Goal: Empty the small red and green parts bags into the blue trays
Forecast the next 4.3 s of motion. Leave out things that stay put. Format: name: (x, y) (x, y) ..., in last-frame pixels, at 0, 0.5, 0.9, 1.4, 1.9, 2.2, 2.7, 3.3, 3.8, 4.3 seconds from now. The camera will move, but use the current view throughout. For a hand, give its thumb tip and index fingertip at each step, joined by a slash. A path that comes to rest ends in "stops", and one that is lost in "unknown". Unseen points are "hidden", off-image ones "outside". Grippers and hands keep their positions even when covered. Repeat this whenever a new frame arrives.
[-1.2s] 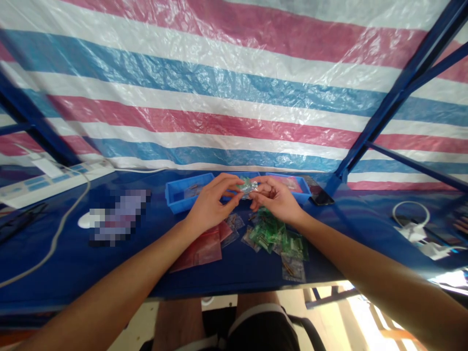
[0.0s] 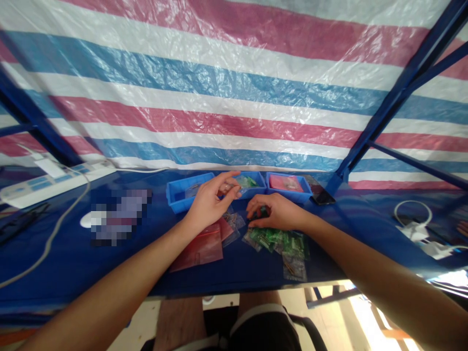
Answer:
small clear parts bag: (231, 188) (227, 183) (229, 185) (244, 193) (248, 195) stops
left hand: (241, 190)/(242, 176) (236, 184)/(233, 171) (238, 185)/(236, 179) (243, 191)/(238, 182) (248, 199)/(244, 189) (249, 201)/(245, 191) (248, 200)/(245, 190) (250, 203)/(248, 189) (247, 197)/(244, 192) (247, 197)/(248, 197)
right hand: (250, 225)/(249, 214) (251, 221)/(248, 218) (252, 216)/(248, 214) (256, 202)/(255, 200) (257, 198)/(254, 196) (257, 198)/(254, 197) (256, 199)/(252, 198) (255, 201)/(249, 200) (254, 199)/(251, 193) (257, 197)/(253, 192)

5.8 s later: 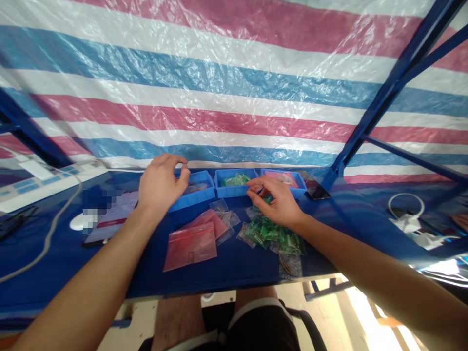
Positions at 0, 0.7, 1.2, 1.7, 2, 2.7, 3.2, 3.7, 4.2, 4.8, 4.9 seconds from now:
small clear parts bag: (246, 237) (246, 237) (246, 237) (246, 237) (246, 237) (246, 237) (246, 237) (246, 237) (246, 235) (259, 197) (259, 200)
left hand: (187, 167)/(188, 165) (196, 170)/(193, 174) (205, 174)/(200, 180) (208, 176)/(202, 183) (209, 175)/(202, 183) (211, 177)/(206, 184) (221, 182)/(215, 189) (226, 188)/(222, 193) (230, 195)/(226, 198) (240, 205)/(257, 195) (240, 205)/(256, 197)
right hand: (251, 194)/(246, 187) (244, 202)/(240, 201) (245, 203)/(241, 203) (246, 204)/(244, 204) (246, 205)/(244, 204) (248, 207)/(246, 206) (249, 203)/(248, 204) (243, 254)/(237, 231) (243, 229)/(237, 227) (255, 186)/(256, 184) (254, 188)/(255, 185)

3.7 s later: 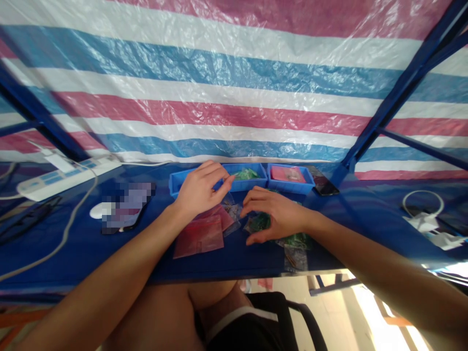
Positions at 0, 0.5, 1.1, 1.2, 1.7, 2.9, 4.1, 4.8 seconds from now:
small clear parts bag: (252, 227) (252, 227) (266, 191) (266, 193) (264, 201) (261, 198) (254, 190) (252, 193)
left hand: (233, 181)/(229, 186) (237, 188)/(233, 191) (247, 198)/(264, 188) (247, 198)/(263, 190) (249, 198)/(264, 191) (251, 195)/(254, 184) (245, 194)/(253, 188) (242, 193)/(251, 186)
right hand: (250, 245)/(244, 223) (250, 221)/(243, 220) (262, 179)/(263, 177) (261, 181)/(262, 179) (256, 190)/(255, 189) (254, 186)/(253, 176) (252, 192)/(254, 188) (256, 187)/(254, 188)

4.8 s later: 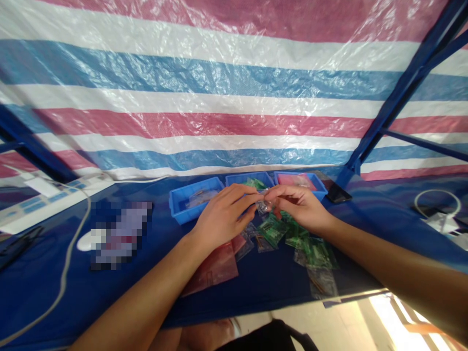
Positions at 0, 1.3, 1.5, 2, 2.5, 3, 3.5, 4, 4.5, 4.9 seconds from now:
small clear parts bag: (265, 243) (265, 243) (265, 243) (265, 243) (265, 243) (265, 243) (265, 243) (263, 237) (266, 230) (268, 224)
left hand: (255, 208)/(265, 199) (259, 210)/(263, 204) (258, 211)/(261, 200) (255, 209)/(266, 197) (257, 209)/(263, 197) (258, 211)/(268, 198) (225, 185)/(221, 192) (244, 199)/(250, 192) (259, 220)/(270, 217) (262, 222)/(275, 213)
right hand: (271, 200)/(267, 201) (274, 195)/(264, 196) (266, 209)/(264, 203) (269, 199)/(273, 207) (266, 208)/(266, 206) (270, 198)/(266, 198) (266, 250)/(256, 229) (264, 240)/(259, 236) (265, 242)/(261, 239) (267, 225)/(265, 224)

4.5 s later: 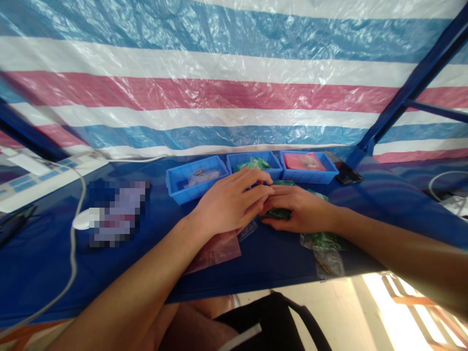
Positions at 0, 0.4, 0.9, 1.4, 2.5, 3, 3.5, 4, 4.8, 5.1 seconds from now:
small clear parts bag: (269, 210) (271, 204) (275, 195) (269, 179) (269, 178) (268, 183) hidden hidden hidden hidden
pink zip bag: (218, 251) (218, 251) (218, 251) (218, 251) (218, 251) (218, 251) (218, 251) (218, 251) (245, 187) (243, 171)
clear bag of metal parts: hidden hidden hidden hidden hidden hidden hidden hidden (257, 189) (258, 170)
left hand: (262, 199)/(274, 196) (266, 201)/(280, 191) (264, 195)/(282, 184) (259, 188)/(272, 173) (263, 188)/(272, 175) (262, 191)/(271, 177) (230, 167)/(231, 165) (213, 166)/(214, 148) (232, 163)/(244, 156) (243, 174)/(243, 150)
right hand: (267, 222)/(263, 219) (270, 205)/(268, 204) (277, 183)/(275, 178) (278, 180)/(271, 174) (273, 185)/(268, 183) (275, 179)/(274, 184) (268, 197)/(267, 198) (266, 259)/(250, 248) (275, 180)/(264, 181) (283, 179)/(269, 163)

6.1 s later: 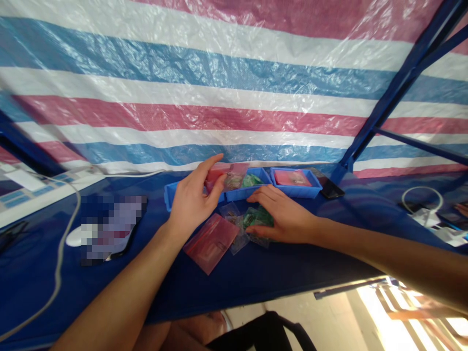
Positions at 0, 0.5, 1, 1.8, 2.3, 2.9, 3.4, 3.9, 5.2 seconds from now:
pink zip bag: (226, 176) (248, 188) (248, 186) (258, 184) (258, 184) (252, 185) (254, 185) (259, 177) (252, 175)
clear bag of metal parts: (234, 180) (252, 201) (253, 203) (255, 200) hidden hidden hidden hidden hidden
left hand: (225, 179)/(220, 156) (246, 192)/(245, 167) (248, 197)/(237, 162) (252, 200)/(243, 164) (263, 209)/(258, 192) (245, 188)/(238, 164) (245, 189)/(234, 160) (258, 205)/(256, 184) (252, 200)/(254, 185)
right hand: (251, 232)/(247, 205) (265, 204)/(266, 167) (264, 204)/(261, 182) (270, 204)/(261, 188) (265, 223)/(257, 189) (270, 200)/(264, 177) (269, 205)/(261, 177) (264, 224)/(260, 189) (264, 230)/(252, 195)

